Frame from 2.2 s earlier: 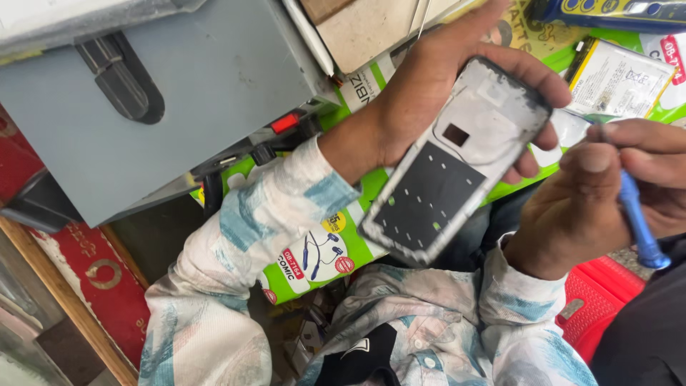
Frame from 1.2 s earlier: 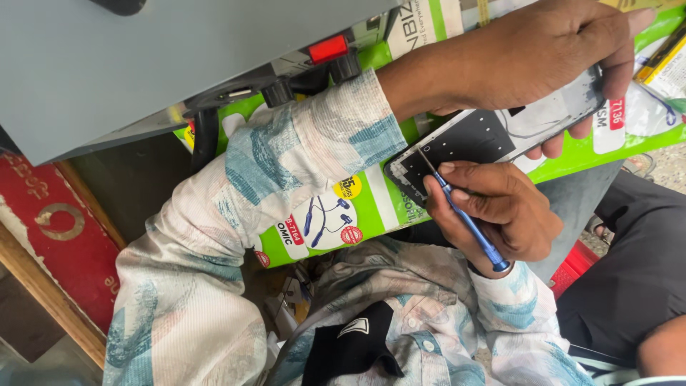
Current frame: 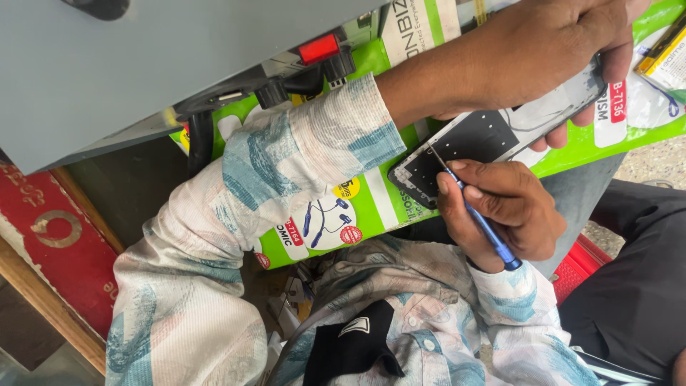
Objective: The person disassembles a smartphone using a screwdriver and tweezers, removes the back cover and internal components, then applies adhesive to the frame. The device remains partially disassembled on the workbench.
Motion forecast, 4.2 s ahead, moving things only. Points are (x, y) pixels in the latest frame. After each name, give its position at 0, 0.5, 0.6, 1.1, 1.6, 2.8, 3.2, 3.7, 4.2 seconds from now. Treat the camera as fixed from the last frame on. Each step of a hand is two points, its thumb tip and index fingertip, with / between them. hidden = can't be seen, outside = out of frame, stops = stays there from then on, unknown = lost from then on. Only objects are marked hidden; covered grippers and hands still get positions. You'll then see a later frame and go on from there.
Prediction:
small blue screwdriver: (476, 212) (462, 218) (463, 218) (454, 222) (462, 220) (471, 221) (466, 224) stops
left hand: (622, 11)/(613, 68) (631, 9)/(619, 67) (633, 9)/(619, 69) (626, 15)/(616, 69) (622, 51)/(601, 83) (629, 22)/(612, 77) (625, 20)/(606, 88) (616, 28)/(602, 85) (611, 25)/(595, 88)
right hand: (441, 171)/(477, 193) (423, 182)/(459, 201) (424, 179)/(459, 199) (422, 183)/(454, 208) (436, 177)/(467, 205) (439, 170)/(468, 200) (429, 179)/(464, 210) (430, 179)/(464, 210) (424, 181)/(458, 209)

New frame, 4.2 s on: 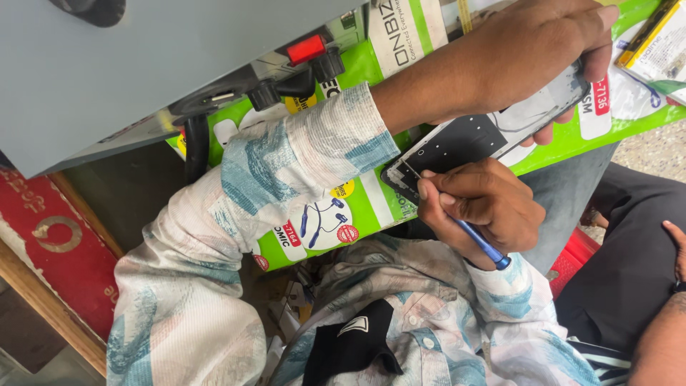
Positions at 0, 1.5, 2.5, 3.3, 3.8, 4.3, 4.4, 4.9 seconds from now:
smartphone frame with silver and black inner plate: (489, 132) (493, 134) (492, 134) (496, 121) (515, 148) (515, 155) (498, 140) (491, 136)
small blue screwdriver: (459, 219) (474, 218) (462, 220) (524, 218) (551, 256) (556, 259) (553, 246) (467, 220)
left hand: (601, 17)/(587, 80) (608, 15)/(590, 78) (612, 19)/(590, 81) outside/(606, 64) outside/(653, 80) outside/(634, 100) outside/(615, 92) (615, 38)/(594, 100)
right hand: (421, 177)/(456, 204) (443, 169)/(474, 205) (432, 175)/(466, 207) (508, 199)/(529, 189) (502, 225)/(550, 249) (512, 224)/(559, 243) (514, 210)/(562, 225) (432, 187)/(463, 196)

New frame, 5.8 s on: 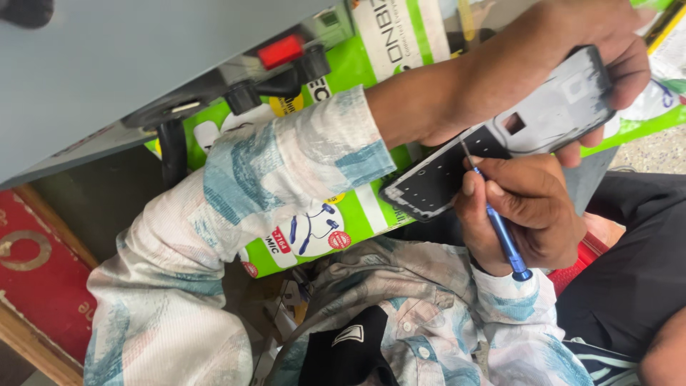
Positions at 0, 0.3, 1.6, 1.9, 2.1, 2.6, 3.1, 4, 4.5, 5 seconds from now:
smartphone frame with silver and black inner plate: (499, 137) (492, 141) (495, 158) (504, 160) (506, 161) (499, 154) (497, 157) (501, 152) (506, 153) (499, 163)
small blue screwdriver: (495, 214) (500, 218) (558, 183) (565, 189) (579, 186) (573, 182) (564, 182) (571, 190) stops
left hand: (620, 38)/(594, 116) (614, 37)/(582, 127) (617, 29)/(562, 143) (641, 37)/(588, 136) (638, 43)/(596, 144) (632, 32)/(614, 139) (618, 35)/(605, 119) (615, 24)/(599, 134) (618, 35)/(599, 129) (547, 121)/(611, 53)
right hand: (469, 170)/(494, 188) (476, 170)/(501, 189) (565, 140)/(573, 168) (575, 137)/(584, 166) (581, 144)/(594, 164) (564, 131)/(569, 152) (564, 125)/(576, 150) (566, 138)/(589, 161) (566, 137)/(584, 161) (566, 130)/(585, 158)

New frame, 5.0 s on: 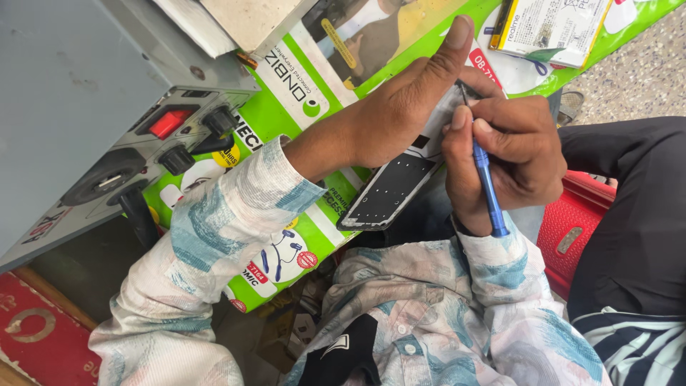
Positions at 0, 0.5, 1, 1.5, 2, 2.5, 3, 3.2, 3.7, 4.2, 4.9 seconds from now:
smartphone frame with silver and black inner plate: (413, 154) (412, 152) (411, 167) (430, 162) (440, 163) (430, 108) (420, 101) (417, 101) (419, 103) (423, 104) (425, 115)
small blue screwdriver: (482, 164) (512, 166) (486, 179) (487, 181) (504, 174) (546, 134) (463, 132) (455, 139) (448, 142) (448, 148) (484, 150)
left hand: (454, 101)/(463, 32) (456, 93)/(466, 22) (465, 105)/(495, 45) (468, 128)/(503, 109) (457, 134)/(506, 104) (425, 52)/outside (404, 68)/(469, 15) (365, 33)/(467, 15) (365, 17)/(470, 19) (415, 78)/(472, 23) (442, 72)/(475, 39)
right hand: (462, 109)/(487, 131) (486, 108)/(507, 133) (458, 119)/(480, 142) (472, 122)/(490, 145) (462, 127)/(492, 143) (562, 60)/(569, 46) (428, 84)/(463, 98) (417, 94)/(449, 105) (414, 101)/(443, 109) (414, 99)/(444, 123) (454, 89)/(478, 112)

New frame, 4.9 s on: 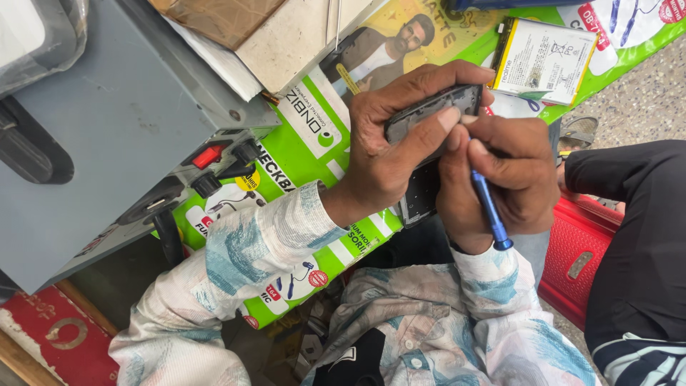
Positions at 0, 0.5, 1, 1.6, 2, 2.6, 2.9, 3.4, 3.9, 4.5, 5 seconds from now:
smartphone frame with silver and black inner plate: (428, 152) (429, 155) (431, 156) (430, 157) (432, 157) (434, 156) (434, 155) (436, 156) (421, 140) (420, 141) (427, 141)
small blue screwdriver: (480, 183) (482, 182) (475, 186) (476, 185) (481, 187) (489, 188) (501, 181) (501, 184) (522, 159) (493, 165) (498, 166)
left hand: (441, 117)/(469, 90) (443, 122)/(474, 93) (450, 126)/(475, 96) (441, 132)/(473, 92) (443, 128)/(478, 92) (430, 140)/(471, 88) (426, 140)/(470, 91) (428, 138)/(472, 92) (407, 115)/(436, 56) (409, 119)/(438, 63) (417, 117)/(443, 64)
right hand: (452, 130)/(473, 150) (459, 132)/(480, 152) (461, 138)/(486, 159) (452, 136)/(480, 155) (465, 143)/(486, 160) (463, 137)/(490, 159) (487, 128)/(508, 152) (491, 126)/(509, 153) (502, 105)/(535, 128) (468, 109)/(498, 133) (475, 109)/(502, 132)

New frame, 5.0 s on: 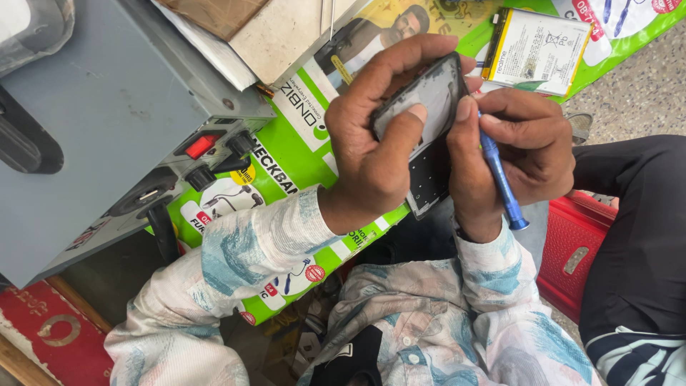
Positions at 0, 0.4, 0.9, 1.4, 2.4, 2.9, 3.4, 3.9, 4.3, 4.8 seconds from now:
smartphone frame with silver and black inner plate: (423, 134) (426, 141) (429, 146) (432, 152) (437, 164) (435, 167) (436, 154) (457, 118) (521, 194) (536, 221)
small blue screwdriver: (494, 159) (494, 171) (492, 170) (488, 184) (499, 184) (496, 187) (509, 193) (625, 172) outside outside
left hand: (413, 110)/(438, 56) (420, 120)/(442, 66) (434, 122)/(447, 72) (461, 126)/(459, 93) (446, 147)/(464, 100) (442, 149)/(461, 106) (437, 134)/(455, 94) (424, 103)/(432, 1) (482, 183)/(495, 32) (515, 230)/(482, 88)
right hand: (470, 102)/(498, 125) (473, 117)/(506, 139) (468, 115)/(498, 140) (463, 129)/(500, 152) (477, 131)/(508, 157) (472, 138)/(502, 162) (500, 131)/(522, 158) (529, 129)/(592, 116) (569, 179)/(639, 181) outside/(654, 161)

